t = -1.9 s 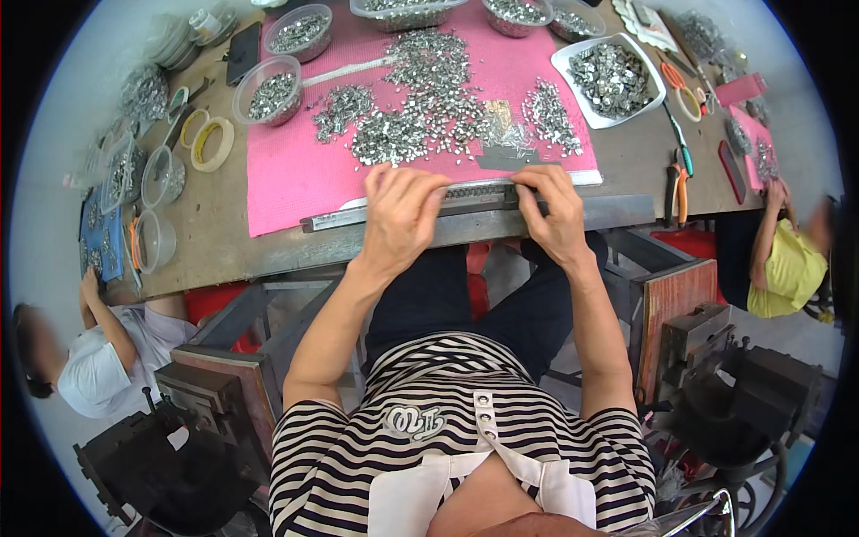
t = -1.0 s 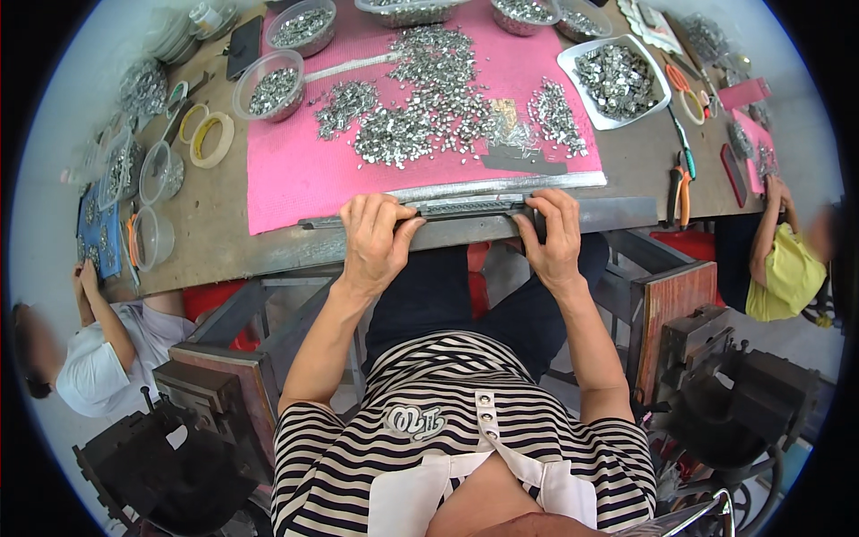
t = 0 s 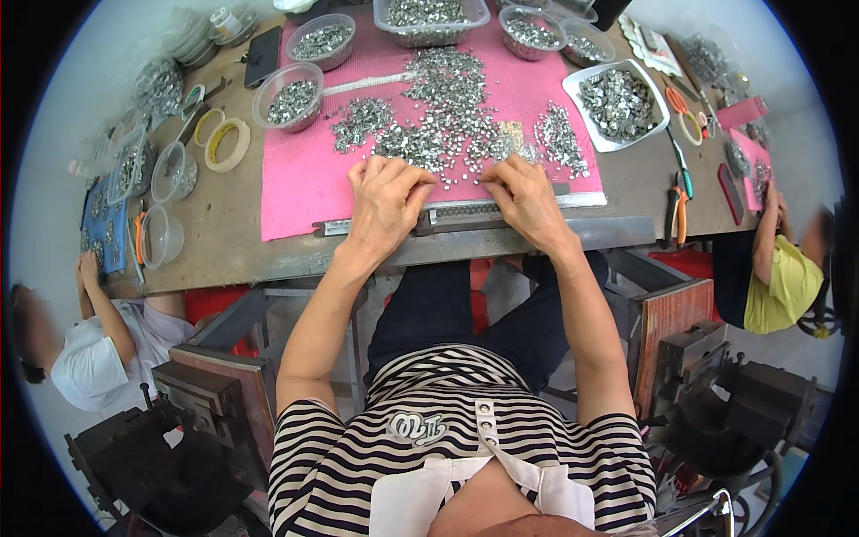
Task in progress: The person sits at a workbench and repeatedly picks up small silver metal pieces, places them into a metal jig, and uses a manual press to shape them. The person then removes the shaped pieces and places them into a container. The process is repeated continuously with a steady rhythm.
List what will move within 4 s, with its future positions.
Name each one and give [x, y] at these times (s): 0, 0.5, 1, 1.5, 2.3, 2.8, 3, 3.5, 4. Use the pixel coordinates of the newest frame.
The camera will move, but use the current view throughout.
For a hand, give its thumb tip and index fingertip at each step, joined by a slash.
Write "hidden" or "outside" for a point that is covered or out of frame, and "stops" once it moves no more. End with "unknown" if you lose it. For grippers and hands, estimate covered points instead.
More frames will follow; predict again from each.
left hand: [430, 190]/[430, 182] [446, 188]/[442, 183] [443, 184]/[442, 177] [447, 182]/[447, 175] [441, 217]/[436, 208] stops
right hand: [490, 186]/[488, 180] [475, 185]/[478, 181] [475, 182]/[479, 181] [476, 179]/[478, 176] [461, 197]/[461, 191] [464, 189]/[464, 185] [465, 208]/[466, 204] [447, 185]/[443, 180] [470, 208]/[473, 205]

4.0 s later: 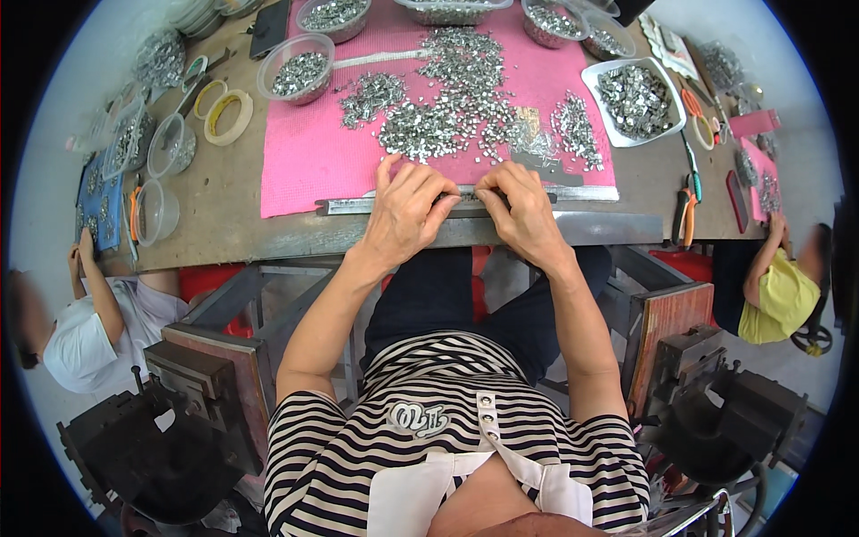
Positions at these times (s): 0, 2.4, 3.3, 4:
left hand: [451, 199]/[448, 194] [463, 154]/[461, 145] [471, 193]/[468, 185] [478, 203]/[477, 193]
right hand: [481, 194]/[484, 191] [495, 182]/[499, 176] [501, 193]/[504, 187] [502, 193]/[503, 186]

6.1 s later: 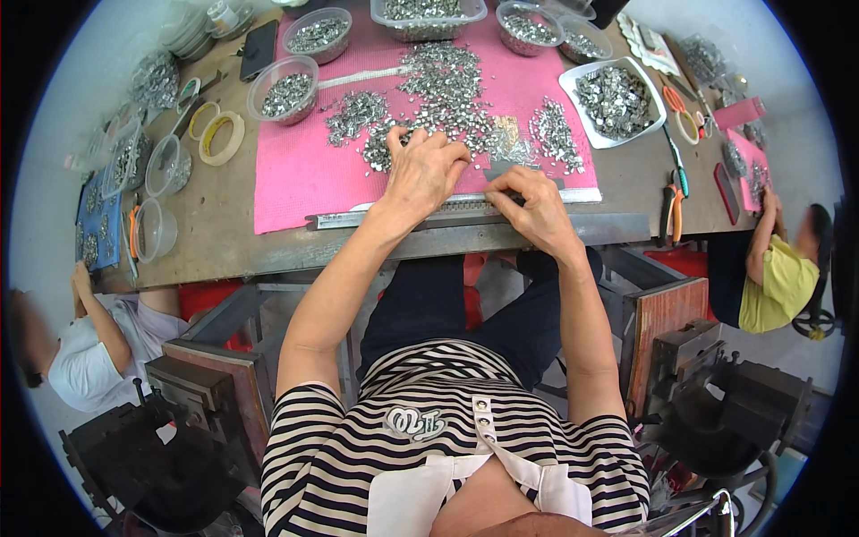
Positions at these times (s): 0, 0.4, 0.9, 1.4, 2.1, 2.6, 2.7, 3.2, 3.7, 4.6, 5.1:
slotted metal jig: [462, 209] [462, 209] [462, 209] [467, 211] [500, 213] [496, 208] [495, 207] [477, 207] stops
flat metal slider strip: [342, 220] [342, 220] [342, 220] [363, 217] [493, 209] [489, 206] [488, 207] [463, 209] stops
left hand: [462, 162]/[462, 159] [465, 163]/[464, 159] [487, 206]/[485, 197] [345, 231]/[333, 205] [475, 222]/[477, 194] [471, 226]/[478, 208] [472, 219]/[478, 201] [455, 81]/[455, 74] [454, 118]/[453, 115] [466, 182]/[462, 177] [469, 182]/[466, 178]
right hand: [492, 194]/[494, 189] [492, 186]/[498, 180] [505, 205]/[507, 198] [500, 198]/[506, 191] [534, 210]/[535, 201] [525, 206]/[522, 199] [528, 156]/[526, 149] [490, 82]/[495, 81] [510, 159]/[512, 155] [496, 214]/[499, 208] [499, 215]/[501, 210]

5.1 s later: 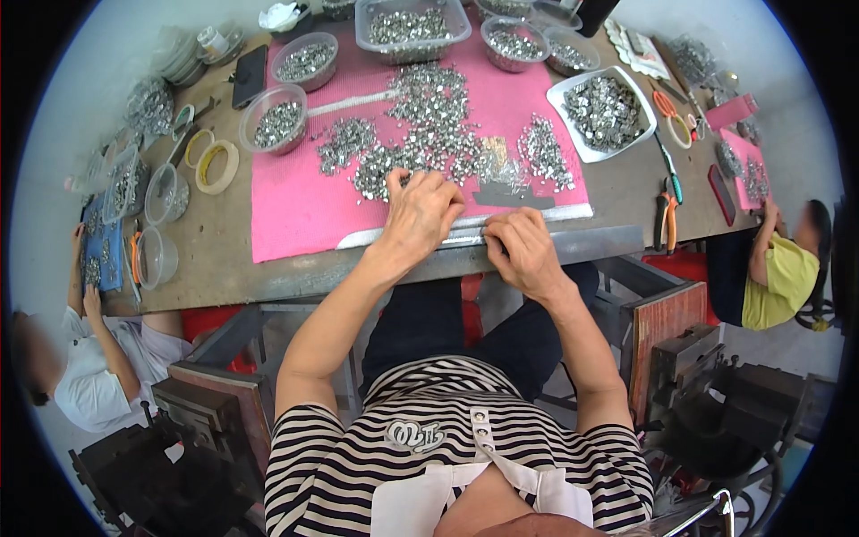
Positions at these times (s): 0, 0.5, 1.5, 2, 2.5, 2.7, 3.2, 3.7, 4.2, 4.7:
slotted metal jig: [456, 239] [456, 239] [456, 239] [456, 239] [456, 239] [472, 243] [460, 246] [467, 245] [487, 244] [487, 244]
left hand: [459, 205]/[456, 202] [457, 206]/[455, 200] [466, 231]/[466, 226] [468, 234]/[468, 230] [475, 242]/[471, 226] [464, 248]/[460, 216] [459, 248]/[458, 222] [460, 244]/[460, 220] [489, 189]/[490, 180] [492, 188]/[503, 180]
right hand: [490, 238]/[491, 232] [493, 240]/[491, 231] [484, 134]/[486, 132] [503, 226]/[506, 221] [500, 232]/[503, 225] [489, 234]/[491, 227] [479, 237]/[480, 231] [490, 242]/[485, 228] [536, 207]/[534, 197] [524, 184]/[525, 179]

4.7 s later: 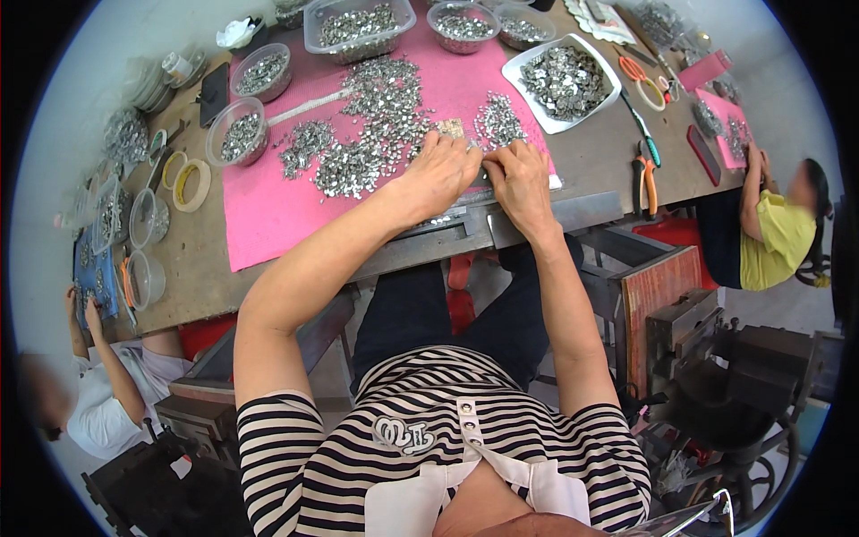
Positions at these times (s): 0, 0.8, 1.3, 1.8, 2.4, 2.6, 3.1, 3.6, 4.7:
left hand: [455, 171]/[466, 161] [426, 220]/[423, 207] [428, 221]/[430, 207] [431, 229]/[444, 218] [430, 228]/[431, 218] [431, 227]/[432, 217] [433, 230]/[431, 212] stops
right hand: [488, 163]/[489, 158] [486, 171]/[489, 166] [490, 185]/[492, 179] [485, 172]/[486, 166] [477, 176]/[482, 173] [460, 208]/[464, 205] [458, 215]/[460, 210] [453, 224]/[451, 217] [463, 187]/[466, 183]

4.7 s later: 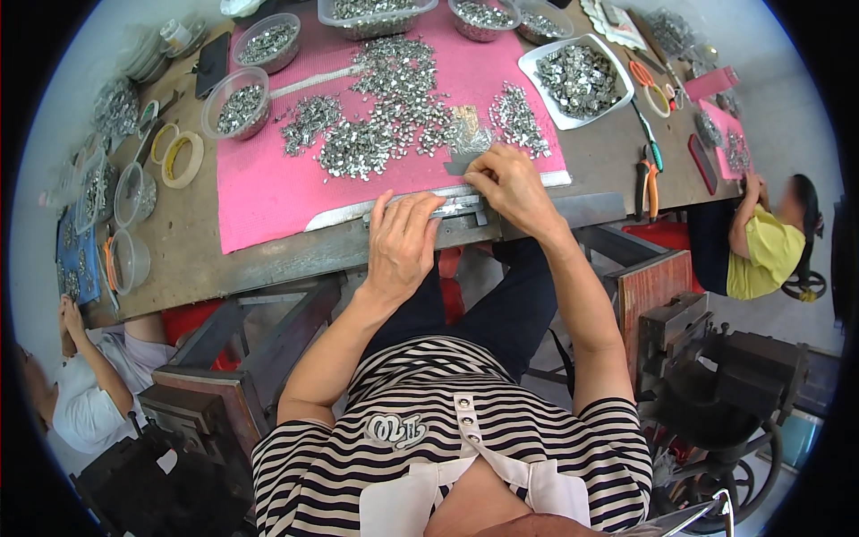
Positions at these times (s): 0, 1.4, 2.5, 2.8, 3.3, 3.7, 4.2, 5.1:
slotted metal jig: [450, 211] [439, 212] [420, 214] stops
left hand: [433, 220]/[439, 200] [435, 219]/[438, 193] [437, 229]/[444, 206] [439, 229]/[446, 207] [442, 236]/[448, 206] [374, 103]/[373, 85] [354, 104]/[355, 88] [343, 103]/[340, 79]
right hand: [472, 176]/[475, 172] [458, 207]/[460, 201] [440, 58]/[438, 56] [444, 62]/[440, 50] [424, 78]/[425, 55] [417, 82]/[411, 59] [416, 85]/[403, 64] [436, 95]/[418, 66]

